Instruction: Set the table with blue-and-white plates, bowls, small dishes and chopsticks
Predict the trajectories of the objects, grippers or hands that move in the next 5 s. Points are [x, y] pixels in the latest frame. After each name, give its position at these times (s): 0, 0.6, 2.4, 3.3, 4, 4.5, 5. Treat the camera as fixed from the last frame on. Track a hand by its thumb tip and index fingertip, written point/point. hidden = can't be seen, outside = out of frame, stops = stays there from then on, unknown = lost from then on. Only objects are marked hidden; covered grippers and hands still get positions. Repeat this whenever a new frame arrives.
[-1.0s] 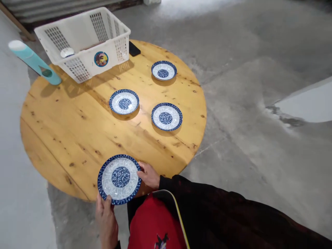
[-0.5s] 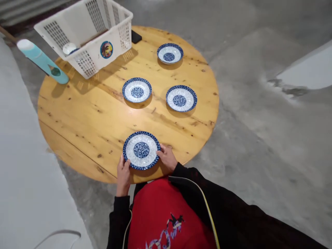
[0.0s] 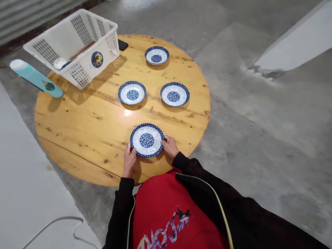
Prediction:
left hand: [136, 148]/[137, 143] [134, 147]/[135, 141] [132, 148]/[133, 144] [132, 145]/[135, 145] [132, 146]/[135, 145] [131, 147]/[134, 148] [126, 150]/[127, 148]

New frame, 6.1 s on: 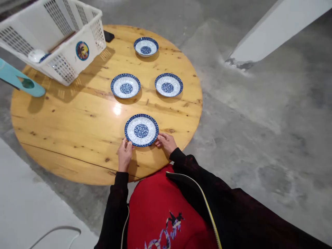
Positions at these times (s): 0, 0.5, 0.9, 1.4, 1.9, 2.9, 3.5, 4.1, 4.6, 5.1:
blue-and-white plate: [126, 86] [126, 86] [126, 86] [126, 86] [128, 92] [86, 128] [74, 131] [73, 129] [72, 128] [73, 126]
left hand: [131, 142]/[131, 138] [131, 140]/[133, 140] [131, 140]/[132, 140] [126, 141]/[127, 139] [122, 138]/[123, 137] unknown
right hand: [156, 135]/[156, 135] [155, 133]/[154, 134] [155, 134]/[153, 134] [156, 117]/[157, 117] [136, 97]/[139, 99] [98, 129]/[99, 128] [87, 133]/[90, 131] [87, 132]/[88, 132] [86, 132]/[87, 133] [91, 151]/[91, 149]

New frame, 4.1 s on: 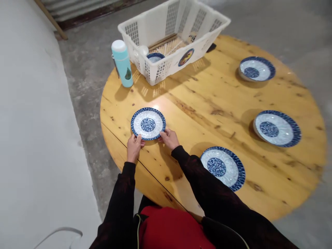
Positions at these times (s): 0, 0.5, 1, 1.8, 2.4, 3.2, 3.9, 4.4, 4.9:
blue-and-white plate: [148, 124] [149, 122] [151, 121] [149, 119] [153, 115] stops
left hand: [142, 134]/[139, 139] [143, 132]/[141, 135] [144, 132]/[142, 134] [142, 131]/[141, 132] [142, 143]/[140, 142] outside outside outside outside
right hand: [159, 132]/[159, 132] [158, 131]/[158, 133] [157, 154]/[156, 151] [156, 137]/[158, 126] [165, 163]/[162, 156] outside outside outside outside

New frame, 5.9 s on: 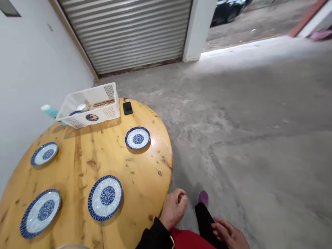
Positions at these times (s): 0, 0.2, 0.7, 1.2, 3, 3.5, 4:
left hand: [185, 197]/[188, 198] [179, 178]/[182, 180] [197, 134]/[199, 135] [188, 118]/[189, 119] [145, 96]/[146, 98] [142, 102]/[143, 104] [117, 91]/[117, 96]
right hand: [214, 221]/[212, 220] [205, 194]/[203, 194] [210, 133]/[209, 137] [194, 124]/[193, 129] [144, 93]/[145, 99] [124, 80]/[123, 85] [99, 102]/[98, 101]

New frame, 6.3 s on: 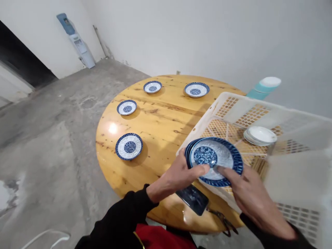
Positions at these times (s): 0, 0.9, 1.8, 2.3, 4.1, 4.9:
stack of blue-and-white bowls: [213, 161] [114, 208] [141, 149] [147, 120] hidden [151, 112]
blue-and-white bowl: hidden hidden hidden hidden [149, 107] [127, 141]
right hand: [214, 165]/[211, 161] [116, 213]/[122, 202] [142, 154]/[144, 150] [146, 124]/[148, 123] [157, 114]/[156, 113] [132, 147]/[136, 150]

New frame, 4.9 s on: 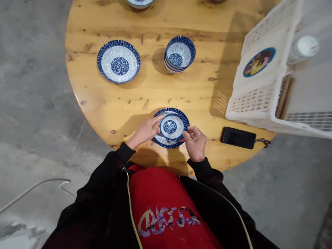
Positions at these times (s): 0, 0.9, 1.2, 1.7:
left hand: [159, 123]/[166, 118] [144, 121]/[150, 117] [143, 121]/[149, 117] [135, 133]/[140, 126]
right hand: [182, 130]/[185, 130] [180, 135]/[182, 135] [179, 135]/[182, 135] [179, 150]/[180, 147]

